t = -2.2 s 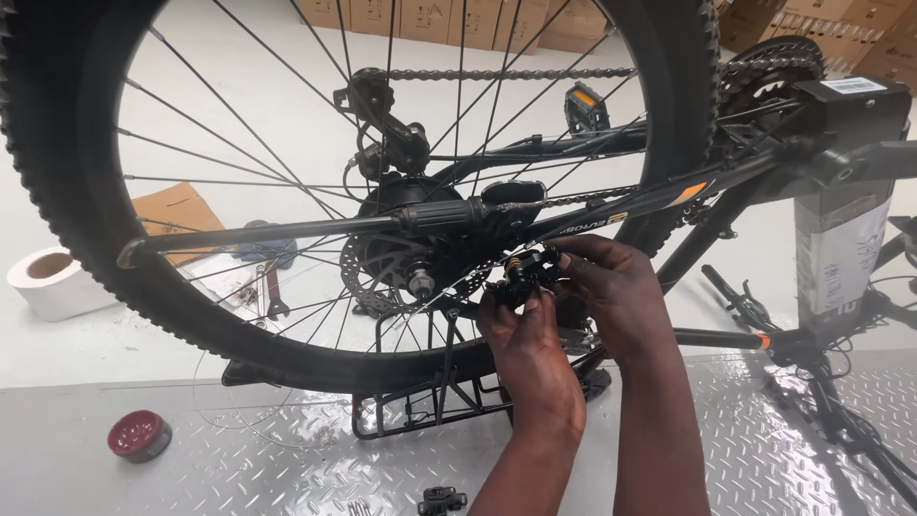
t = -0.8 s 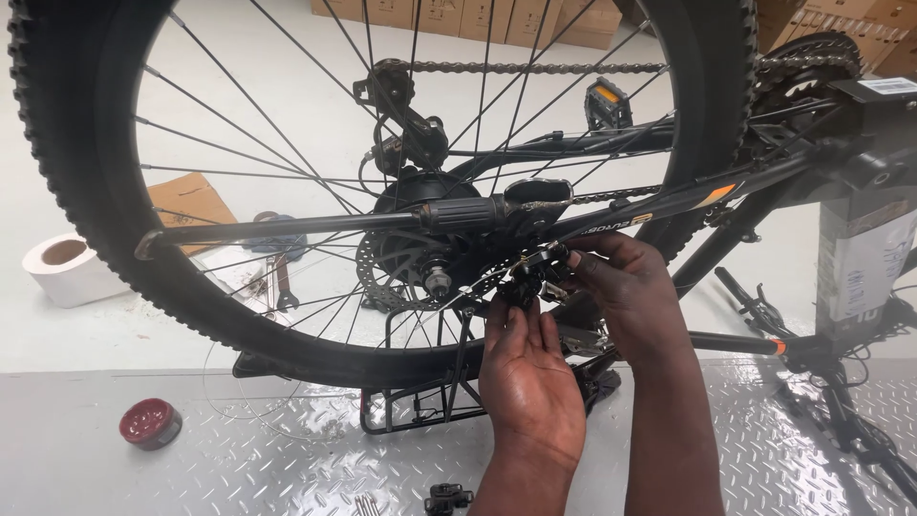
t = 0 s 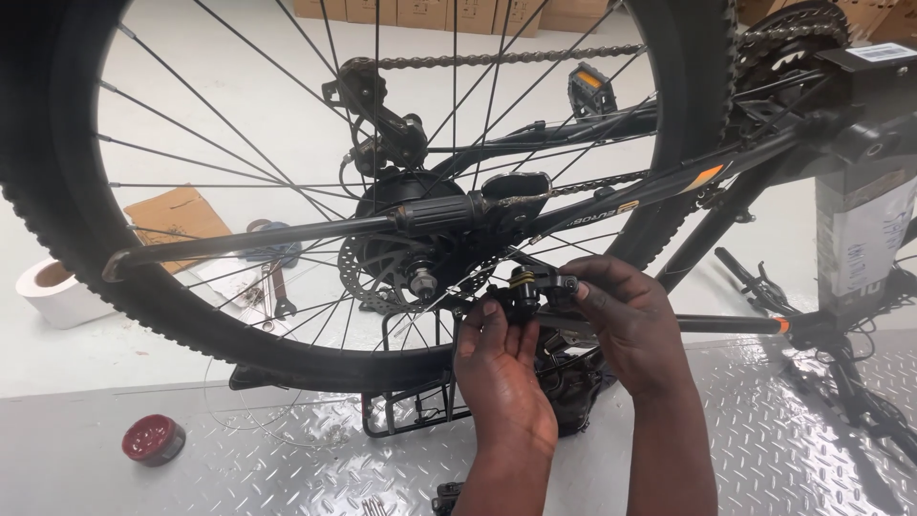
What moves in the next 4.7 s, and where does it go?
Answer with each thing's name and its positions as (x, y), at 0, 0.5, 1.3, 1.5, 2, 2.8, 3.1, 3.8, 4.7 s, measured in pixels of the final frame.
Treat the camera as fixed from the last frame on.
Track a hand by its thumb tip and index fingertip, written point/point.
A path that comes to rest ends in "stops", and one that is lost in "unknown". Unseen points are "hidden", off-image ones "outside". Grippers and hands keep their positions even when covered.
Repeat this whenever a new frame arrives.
black disc brake caliper: (533, 291) (536, 294) (527, 292) (532, 287) (543, 290) (550, 302) (546, 297) (518, 272) (492, 277)
left hand: (492, 307)/(493, 305) (487, 299)/(484, 287) (492, 301)/(486, 287) (499, 305)/(488, 289) (508, 303)/(497, 286) (529, 337)/(511, 301) (518, 320)/(506, 303) (491, 331)/(482, 321) (449, 304)/(482, 305)
right hand: (574, 287)/(567, 271) (578, 295)/(570, 279) (570, 293)/(563, 277) (569, 282)/(562, 265) (575, 300)/(566, 269) (575, 298)/(578, 267) (571, 290)/(574, 262) (545, 260)/(537, 243) (529, 259)/(523, 251)

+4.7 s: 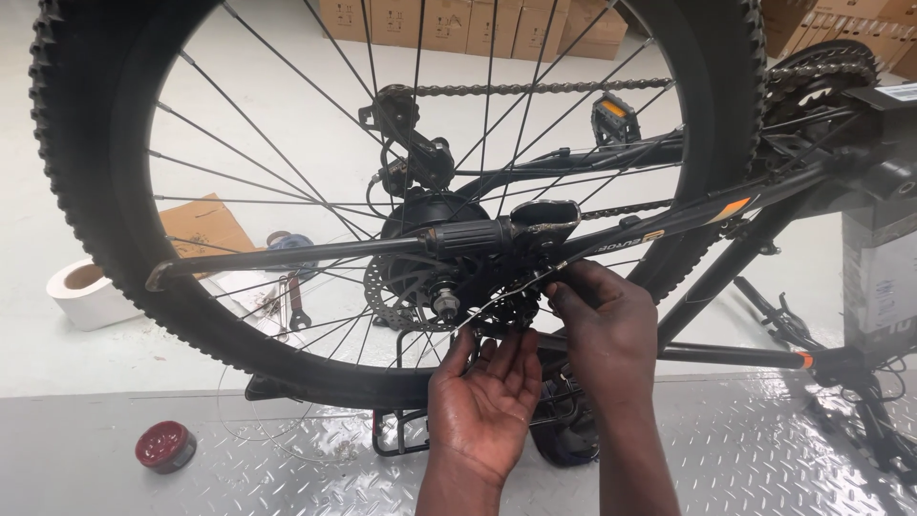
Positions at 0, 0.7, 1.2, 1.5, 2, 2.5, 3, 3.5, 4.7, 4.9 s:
black disc brake caliper: (513, 304) (512, 305) (518, 300) (522, 295) (530, 289) stops
left hand: (468, 328)/(501, 331) (475, 334)/(498, 336) (483, 330)/(496, 324) (493, 333)/(500, 320) (502, 340)/(502, 326) stops
right hand: (551, 288)/(544, 279) (551, 288)/(546, 280) (569, 277)/(555, 266) (570, 272)/(562, 266) (581, 270)/(579, 258) (574, 273)/(573, 262) (571, 269)/(575, 262) (573, 277)/(572, 261) (577, 269)/(568, 276) (584, 262)/(575, 288)

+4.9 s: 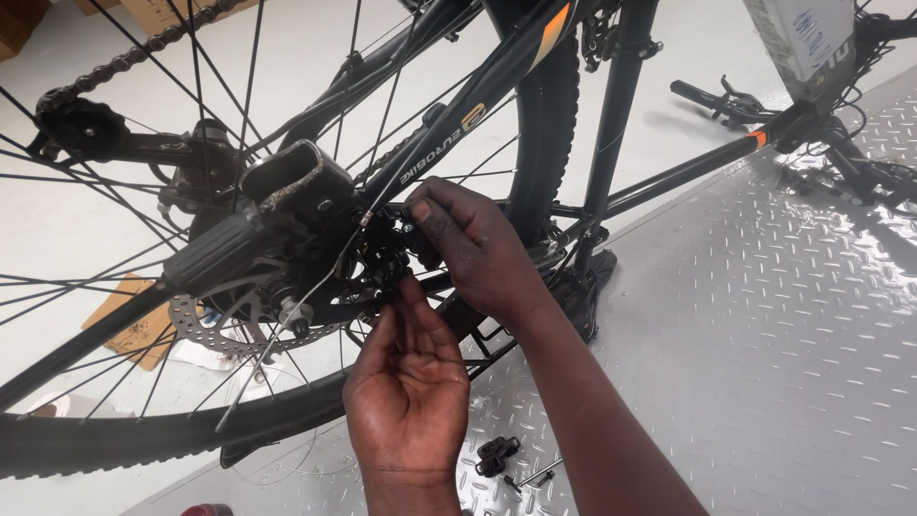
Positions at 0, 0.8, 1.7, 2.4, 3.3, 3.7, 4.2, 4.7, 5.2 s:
left hand: (391, 317)/(394, 293) (389, 317)/(391, 294) (389, 320)/(391, 302) (391, 321)/(391, 308) (393, 326)/(390, 317) (393, 333)/(388, 324) (390, 332)/(386, 323) (385, 339)/(384, 321) (368, 339)/(348, 337)
right hand: (413, 203)/(424, 235) (412, 212)/(410, 223) (406, 191)/(432, 231) (409, 199)/(408, 223) (413, 277)/(404, 248) (398, 276)/(391, 259) (405, 274)/(407, 271) (393, 276)/(405, 266) (401, 282)/(410, 239)

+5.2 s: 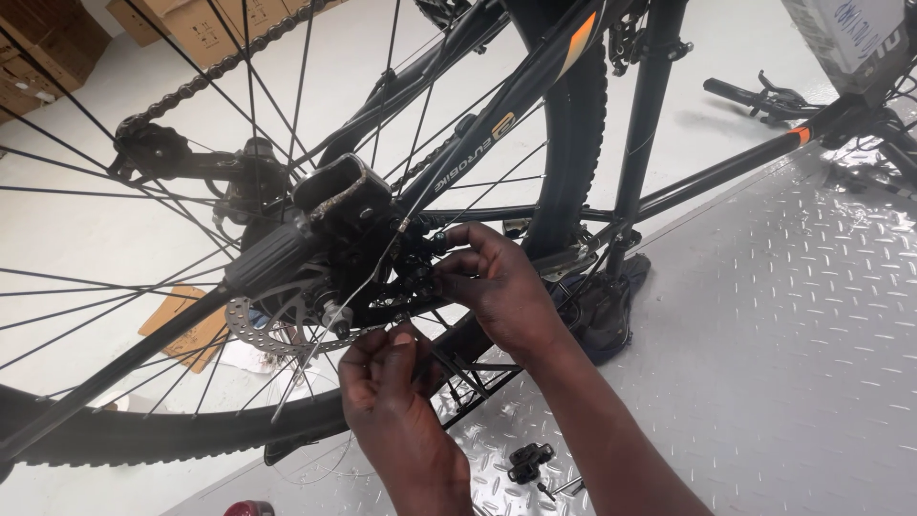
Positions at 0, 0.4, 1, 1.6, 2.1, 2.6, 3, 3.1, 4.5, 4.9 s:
black disc brake caliper: (414, 262) (422, 273) (423, 273) (422, 276) (423, 275) (421, 278) (423, 277) stops
left hand: (404, 339)/(385, 337) (404, 323)/(374, 328) (407, 309)/(363, 309) (405, 308)/(363, 312) (404, 307)/(361, 314) (405, 310)/(362, 313) (408, 315)/(366, 312) (410, 315)/(367, 313) (418, 299)/(364, 307) (422, 308)/(373, 312)
right hand: (435, 285)/(443, 244) (440, 279)/(448, 240) (442, 279)/(455, 258) (443, 296)/(457, 281) (445, 299)/(453, 272) (432, 300)/(440, 293) (435, 296)/(466, 288) (438, 296)/(468, 286) (438, 295)/(452, 255) (444, 297)/(459, 252)

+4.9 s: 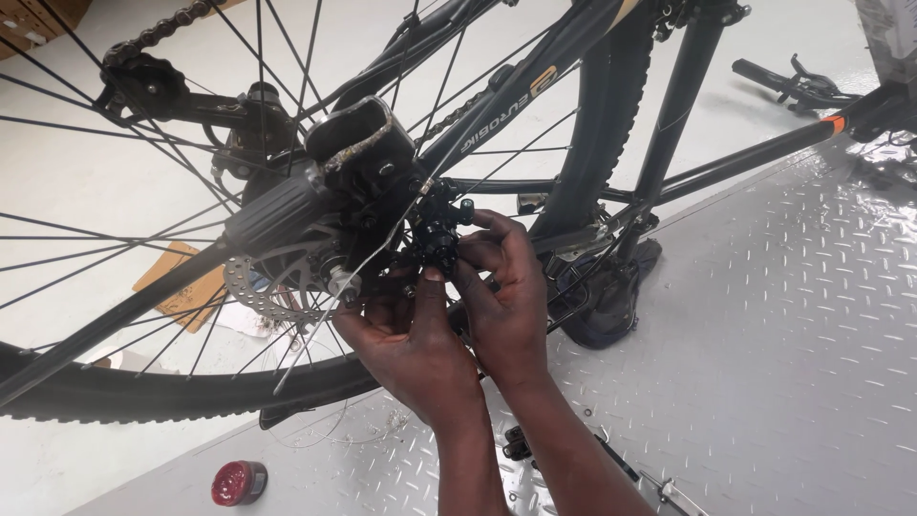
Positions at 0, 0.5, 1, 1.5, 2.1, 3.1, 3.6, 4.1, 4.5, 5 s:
left hand: (431, 273)/(378, 274) (429, 272)/(377, 272) (439, 264)/(378, 276) (434, 271)/(362, 263) (429, 275)/(368, 263) (416, 276)/(365, 275) (417, 283)/(360, 277) (393, 306)/(362, 288) (379, 355)/(390, 357) (409, 361)/(412, 364)
right hand: (455, 263)/(473, 215) (453, 254)/(480, 225) (445, 254)/(472, 214) (449, 255)/(478, 220) (448, 255)/(476, 213) (428, 260)/(445, 216) (429, 266)/(442, 224) (505, 269)/(539, 288) (582, 380)/(589, 372) (596, 416)/(602, 421)

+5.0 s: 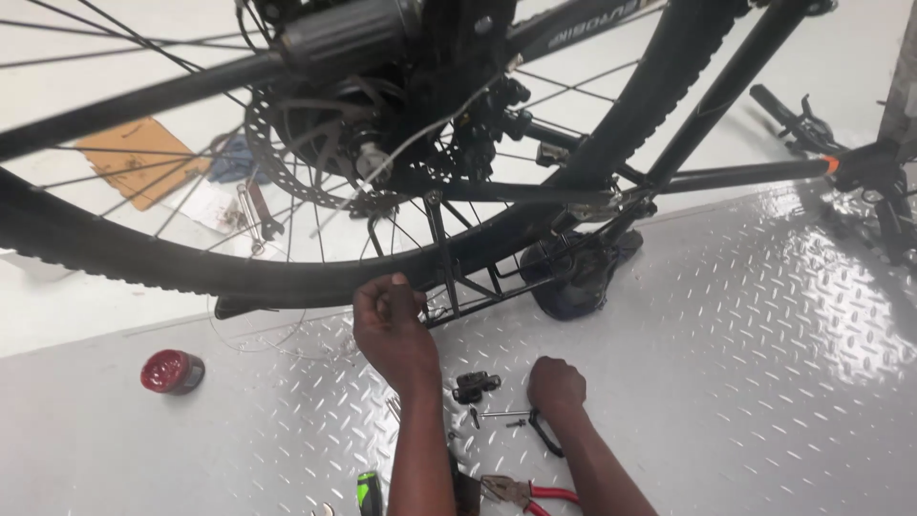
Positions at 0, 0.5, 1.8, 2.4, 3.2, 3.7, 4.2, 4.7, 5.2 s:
black disc brake caliper: (480, 132) (480, 132) (480, 132) (480, 132) (469, 154) stops
silver hex key: (506, 414) (578, 359) (468, 205) (433, 227) (493, 213) (500, 210) (484, 210) (488, 212) (488, 194)
left hand: (397, 278)/(400, 283) (520, 309)/(516, 321) (488, 226)/(485, 222) (514, 217)/(494, 207) (503, 167)/(482, 166) (500, 178)/(477, 172) (487, 183)/(463, 175) (487, 175)/(463, 161) (500, 175)/(476, 162)
right hand: (543, 382)/(546, 387) (593, 351)/(585, 356) (546, 201)/(543, 185) (544, 213)/(542, 188) (561, 187)/(565, 179) (566, 207)/(561, 204) (551, 190)/(558, 192) (551, 215)/(551, 206) (551, 181)/(543, 173)

